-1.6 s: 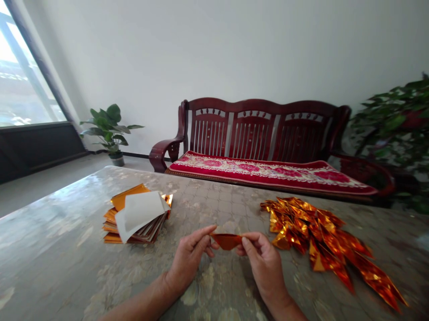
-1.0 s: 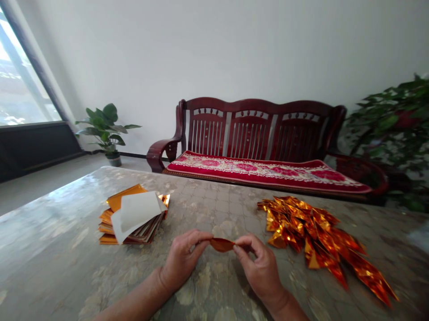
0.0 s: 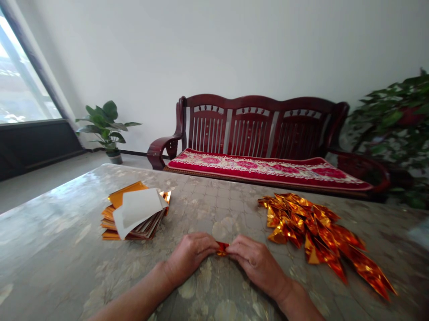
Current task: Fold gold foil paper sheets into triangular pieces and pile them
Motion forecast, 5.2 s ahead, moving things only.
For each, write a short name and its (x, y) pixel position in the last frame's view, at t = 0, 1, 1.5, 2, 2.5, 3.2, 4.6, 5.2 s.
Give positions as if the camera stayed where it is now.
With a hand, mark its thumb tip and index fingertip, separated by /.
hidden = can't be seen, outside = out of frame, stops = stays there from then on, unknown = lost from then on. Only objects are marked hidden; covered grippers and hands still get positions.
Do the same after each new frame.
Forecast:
right hand: (230, 252)/(225, 255) (231, 251)/(223, 254) (230, 250)/(222, 252) (231, 248)/(226, 254) (229, 249)/(223, 255) (230, 248)/(223, 253) (231, 248)/(225, 253) (231, 244)/(227, 242)

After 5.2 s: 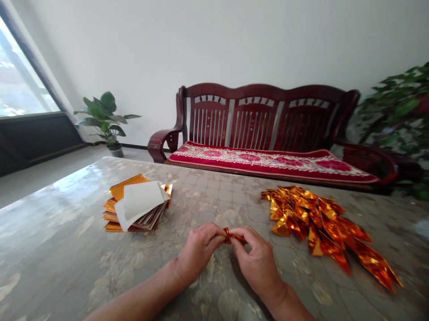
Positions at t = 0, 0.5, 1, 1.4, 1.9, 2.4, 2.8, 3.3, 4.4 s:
left hand: (224, 236)/(228, 241) (221, 234)/(223, 237) (222, 236)/(226, 240) (223, 237)/(226, 241) (225, 238)/(227, 243) (224, 234)/(227, 239) (219, 229)/(225, 231) (218, 229)/(223, 231) (218, 234)/(221, 240)
right hand: (235, 237)/(230, 235) (230, 235)/(228, 235) (230, 237)/(227, 237) (229, 238)/(226, 237) (230, 239)/(228, 239) (228, 234)/(226, 234) (227, 230)/(223, 225) (226, 232)/(222, 228) (223, 236)/(223, 237)

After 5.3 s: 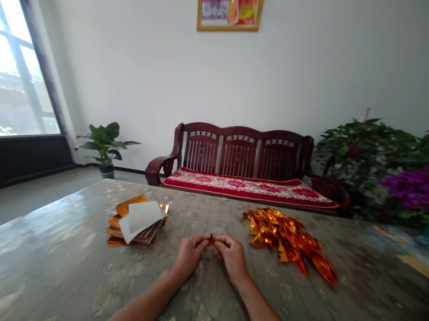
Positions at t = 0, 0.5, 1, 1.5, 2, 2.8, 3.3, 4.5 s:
left hand: (207, 240)/(211, 245) (209, 242)/(210, 250) (208, 241)/(210, 250) (205, 237)/(208, 239) (205, 242)/(209, 242) (203, 245)/(210, 249) (201, 246)/(209, 249) (201, 250)/(203, 230)
right hand: (214, 241)/(213, 241) (213, 241)/(212, 243) (213, 240)/(212, 242) (221, 238)/(218, 239) (219, 241)/(210, 239) (219, 249)/(211, 246) (218, 247)/(213, 252) (222, 247)/(217, 228)

